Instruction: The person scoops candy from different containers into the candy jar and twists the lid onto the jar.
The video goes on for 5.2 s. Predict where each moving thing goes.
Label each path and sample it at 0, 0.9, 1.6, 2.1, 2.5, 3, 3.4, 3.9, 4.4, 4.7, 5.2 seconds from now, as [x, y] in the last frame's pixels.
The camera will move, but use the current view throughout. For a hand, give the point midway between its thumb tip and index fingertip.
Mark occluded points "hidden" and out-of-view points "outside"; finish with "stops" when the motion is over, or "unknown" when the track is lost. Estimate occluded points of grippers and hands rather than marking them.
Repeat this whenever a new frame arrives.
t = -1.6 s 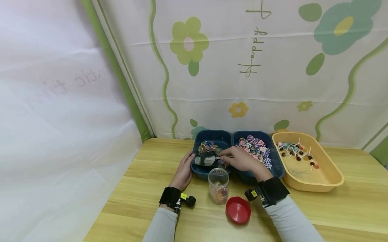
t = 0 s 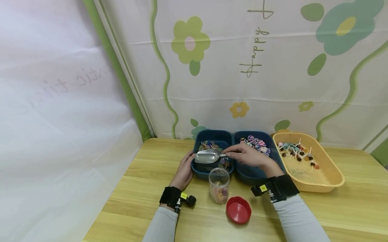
metal scoop: [208, 157] [215, 143] [234, 137] [243, 167] [244, 171] [235, 153] [212, 166] [206, 163] [207, 156] [207, 154] [211, 148]
right hand: [225, 156] [234, 145] [259, 140] [268, 159] [267, 162] [253, 151] [223, 163] [221, 163] [223, 159] [224, 156] [228, 151]

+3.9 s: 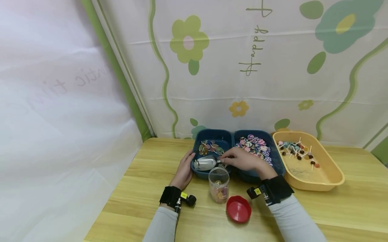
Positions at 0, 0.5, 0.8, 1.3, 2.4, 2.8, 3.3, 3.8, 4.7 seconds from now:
metal scoop: [206, 163] [206, 156] [207, 153] [211, 147] [245, 168] [246, 170] [241, 156] [223, 163] [219, 160]
right hand: [221, 162] [223, 159] [223, 155] [228, 150] [270, 163] [268, 164] [253, 154] [224, 161] [230, 160]

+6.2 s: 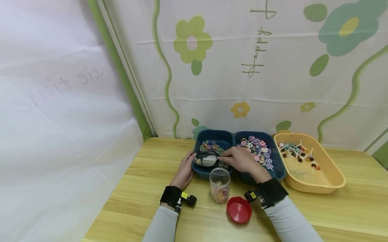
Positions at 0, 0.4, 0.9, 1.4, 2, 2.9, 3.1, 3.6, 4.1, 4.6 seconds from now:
metal scoop: [208, 159] [208, 153] [225, 151] [246, 170] [245, 157] [219, 160] [225, 155] [223, 147] [224, 149] [220, 156]
orange lollipop: [199, 161] [196, 153] [209, 151] [228, 174] hidden hidden hidden hidden hidden hidden
right hand: [220, 161] [224, 155] [245, 156] [267, 169] [263, 159] [229, 157] [231, 152] [230, 151] [233, 148] [233, 152]

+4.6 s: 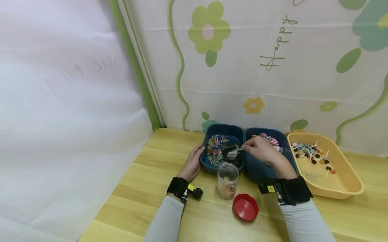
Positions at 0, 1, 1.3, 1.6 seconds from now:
metal scoop: [230, 153] [216, 156] [216, 155] [219, 149]
right hand: [244, 150] [236, 157] [235, 157] [241, 152]

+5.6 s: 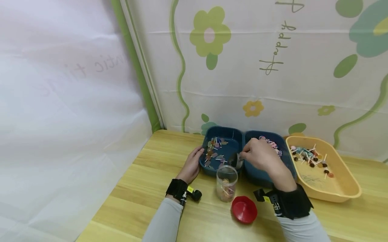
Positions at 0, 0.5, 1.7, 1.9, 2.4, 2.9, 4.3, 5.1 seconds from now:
metal scoop: [236, 161] [219, 163] [218, 155] [219, 153] [222, 149] [236, 148] [290, 163] [262, 154]
yellow lollipop: hidden hidden [205, 156] [207, 154] [207, 149] [228, 150] hidden hidden
right hand: [242, 157] [236, 163] [242, 158] [242, 157] [248, 154] [264, 150] [305, 158] [277, 159]

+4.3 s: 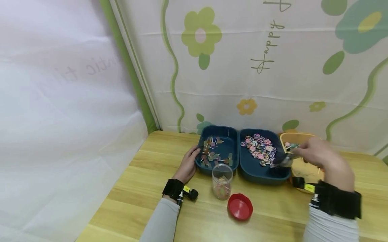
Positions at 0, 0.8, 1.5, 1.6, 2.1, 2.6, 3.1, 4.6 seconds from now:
metal scoop: [283, 160] [257, 151] [260, 156] [262, 154] [266, 143] [259, 152] [248, 167] [274, 166]
scoopful of pink swirl lollipops: hidden [246, 149] [247, 154] [248, 152] [248, 139] [259, 155] [233, 172] [219, 183]
right hand: [297, 155] [271, 156] [283, 161] [284, 160] [289, 152] [296, 157] [277, 163] [291, 161]

